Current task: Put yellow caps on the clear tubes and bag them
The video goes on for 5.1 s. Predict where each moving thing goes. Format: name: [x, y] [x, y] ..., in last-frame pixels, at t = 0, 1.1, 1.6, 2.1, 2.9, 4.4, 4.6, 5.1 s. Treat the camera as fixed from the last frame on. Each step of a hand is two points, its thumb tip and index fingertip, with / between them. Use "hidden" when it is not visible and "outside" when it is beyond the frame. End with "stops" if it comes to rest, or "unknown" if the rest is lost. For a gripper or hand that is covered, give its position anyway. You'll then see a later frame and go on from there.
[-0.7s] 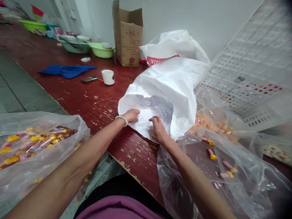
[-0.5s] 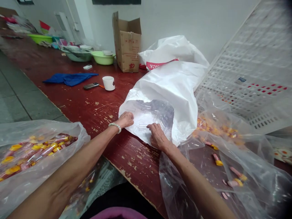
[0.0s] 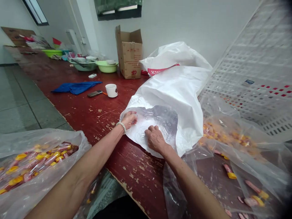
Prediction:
clear plastic tubes: [142, 123] [150, 137] [158, 152] [167, 164] [176, 184] [181, 193] [183, 197] [174, 185]
yellow cap with pink insert: [253, 201] [253, 201] [253, 201] [236, 198] [199, 191] [189, 195] [191, 198] [182, 183]
yellow cap with pink insert: [257, 190] [257, 190] [257, 190] [256, 197] outside [207, 205] [200, 198] [175, 177]
left hand: [138, 119]/[137, 113] [154, 147]/[154, 129] [166, 164]/[163, 147] [179, 182]/[173, 164] [179, 199]/[185, 189] [183, 207]/[187, 201] [184, 210]/[189, 201] [177, 200]/[181, 191]
right hand: [150, 138]/[147, 136] [148, 140]/[152, 130] [200, 169]/[194, 159] [254, 191]/[250, 189] [201, 195]/[197, 178] [207, 213]/[201, 198] [199, 206]/[200, 191] [210, 179]/[198, 168]

